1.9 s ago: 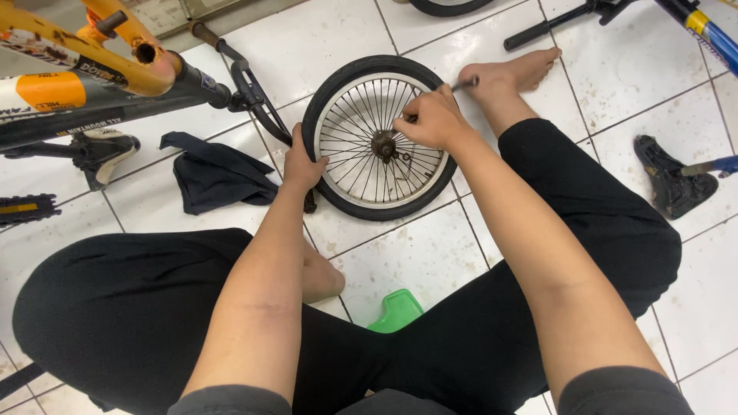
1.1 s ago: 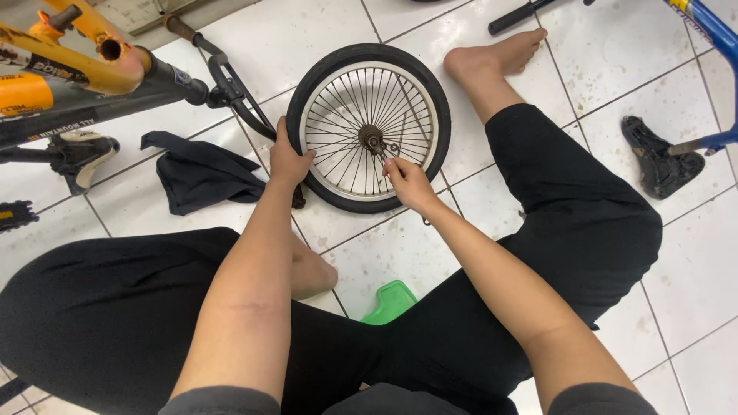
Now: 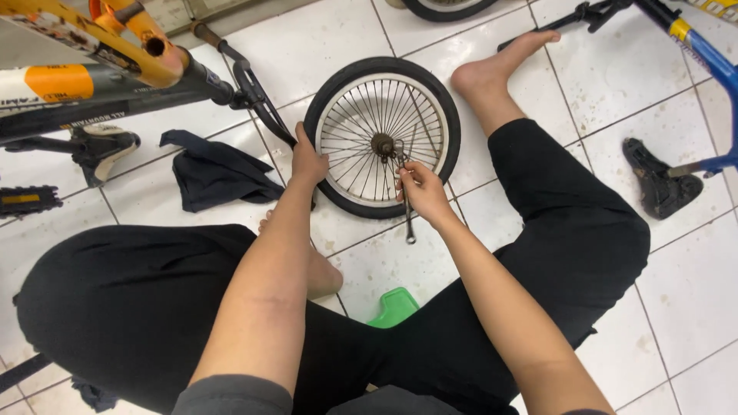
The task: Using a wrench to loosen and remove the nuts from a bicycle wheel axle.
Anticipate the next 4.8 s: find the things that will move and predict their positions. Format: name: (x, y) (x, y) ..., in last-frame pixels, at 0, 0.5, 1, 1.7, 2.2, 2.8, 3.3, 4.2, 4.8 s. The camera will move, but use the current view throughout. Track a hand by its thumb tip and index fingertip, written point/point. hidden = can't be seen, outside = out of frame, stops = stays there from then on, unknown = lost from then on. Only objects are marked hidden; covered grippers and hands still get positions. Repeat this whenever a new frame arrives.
metal combination wrench: (405, 193) (396, 197) (422, 182) (431, 107) (413, 187) (405, 193) (400, 194) (440, 148) (396, 195)
right hand: (404, 172)/(397, 172) (394, 177)/(386, 179) (407, 170)/(403, 171) (396, 132)/(406, 133) (409, 165)/(402, 178) (402, 169)/(395, 185) (398, 168)/(390, 182) (414, 147)/(414, 147) (396, 173)/(388, 180)

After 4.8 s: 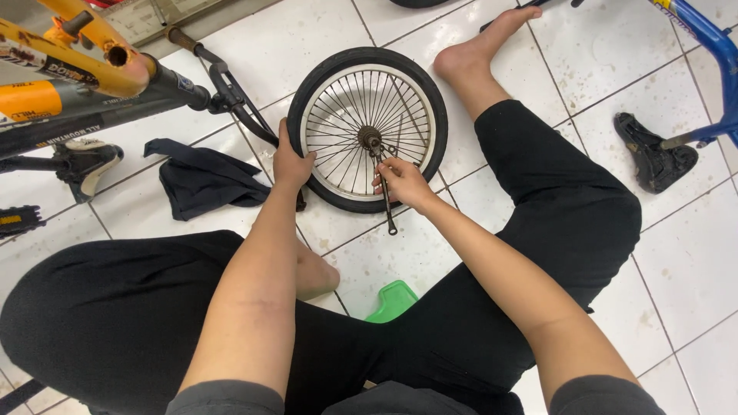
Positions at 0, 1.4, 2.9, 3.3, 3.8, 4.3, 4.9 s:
metal combination wrench: (384, 188) (382, 191) (399, 176) (385, 179) (387, 187) (421, 126) (396, 183)
right hand: (382, 166)/(375, 173) (385, 166)/(381, 167) (395, 160)/(390, 162) (385, 163)/(377, 170) (383, 163)/(376, 167) (396, 134)/(392, 135) (392, 156)/(386, 156)

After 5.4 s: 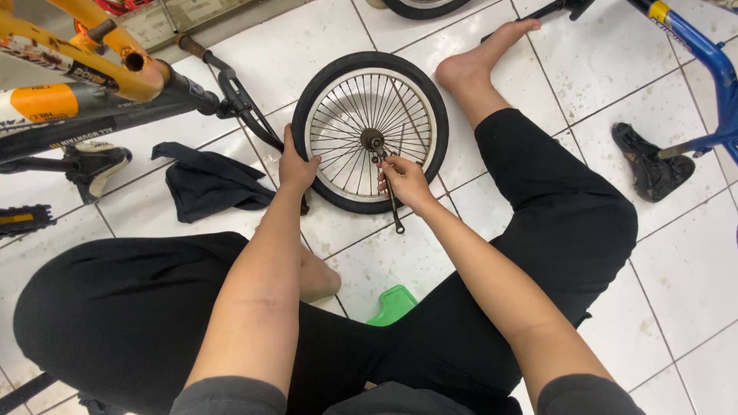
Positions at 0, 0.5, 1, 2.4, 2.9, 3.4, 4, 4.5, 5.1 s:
metal combination wrench: (389, 187) (424, 150) (415, 159) (383, 191) (403, 183) (421, 127) (387, 197) (384, 196) (432, 118)
right hand: (384, 165)/(381, 163) (397, 148)/(395, 147) (390, 142)/(387, 146) (381, 167)/(374, 172) (388, 166)/(383, 168) (385, 132)/(383, 141) (387, 170)/(380, 177) (383, 168)/(375, 175) (392, 139)/(396, 139)

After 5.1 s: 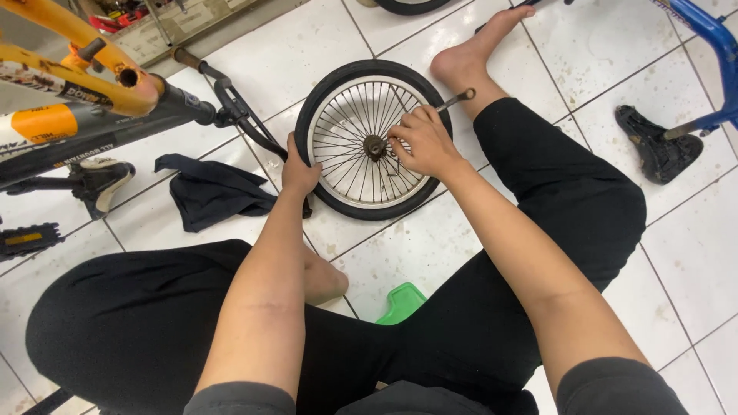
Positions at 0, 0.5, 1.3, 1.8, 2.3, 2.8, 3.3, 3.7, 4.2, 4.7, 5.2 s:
metal combination wrench: (429, 115) (394, 192) (418, 168) (415, 166) (388, 194) (399, 188) (425, 163) (384, 194) (423, 115) (401, 189) (391, 191)
right hand: (390, 139)/(394, 138) (390, 168)/(383, 170) (395, 156)/(393, 160) (398, 150)/(395, 155) (385, 166)/(378, 173) (390, 163)/(386, 168) (397, 154)/(397, 157) (381, 165)/(374, 174) (387, 140)/(390, 138) (392, 162)/(386, 166) (384, 166)/(379, 173)

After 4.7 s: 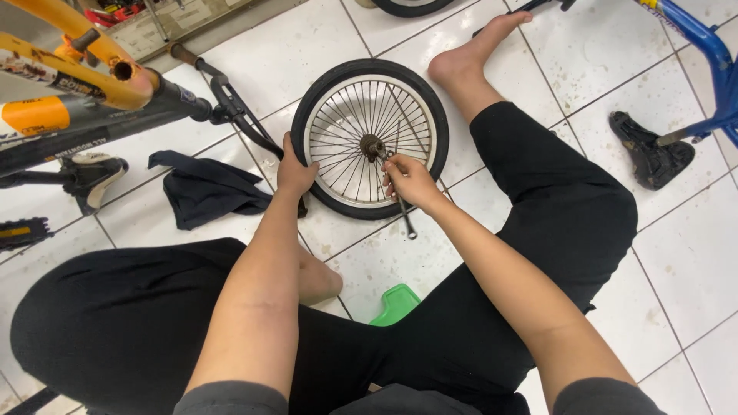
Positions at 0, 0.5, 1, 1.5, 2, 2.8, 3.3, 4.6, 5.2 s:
metal combination wrench: (397, 191) (387, 193) (402, 184) (426, 126) (390, 193) (403, 185) (428, 121) (386, 194) (417, 170)
right hand: (388, 164)/(382, 168) (380, 168)/(375, 175) (388, 165)/(384, 171) (396, 142)/(397, 137) (387, 168)/(386, 166) (392, 160)/(391, 161) (389, 133)/(393, 132) (382, 170)/(375, 177) (395, 158)/(395, 161)

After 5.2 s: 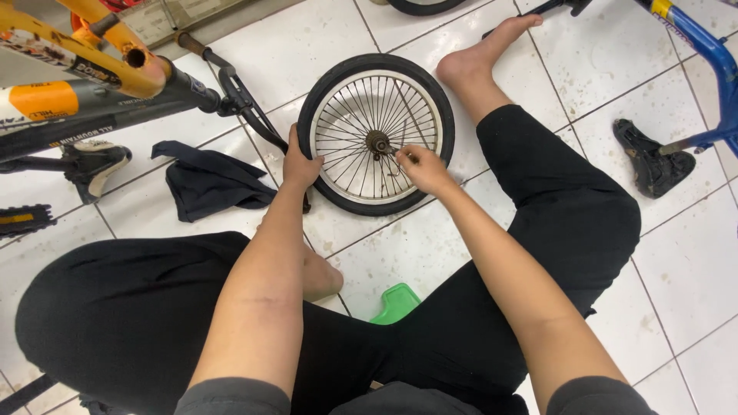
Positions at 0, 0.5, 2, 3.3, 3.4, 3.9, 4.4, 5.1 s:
metal combination wrench: (421, 167) (423, 138) (424, 166) (390, 198) (386, 199) (442, 144) (390, 196) (410, 190)
left hand: (320, 154)/(294, 123) (317, 152)/(294, 122) (379, 153)/(383, 140) (366, 166)/(366, 130) (367, 168)/(367, 135) (361, 164)/(371, 135) (380, 171)/(374, 140) (375, 170)/(371, 138)
right hand: (400, 154)/(399, 157) (407, 127)/(407, 129) (405, 165)/(408, 161) (379, 164)/(376, 173) (377, 163)/(375, 174) (401, 134)/(403, 141) (397, 153)/(388, 167) (394, 149)/(393, 160)

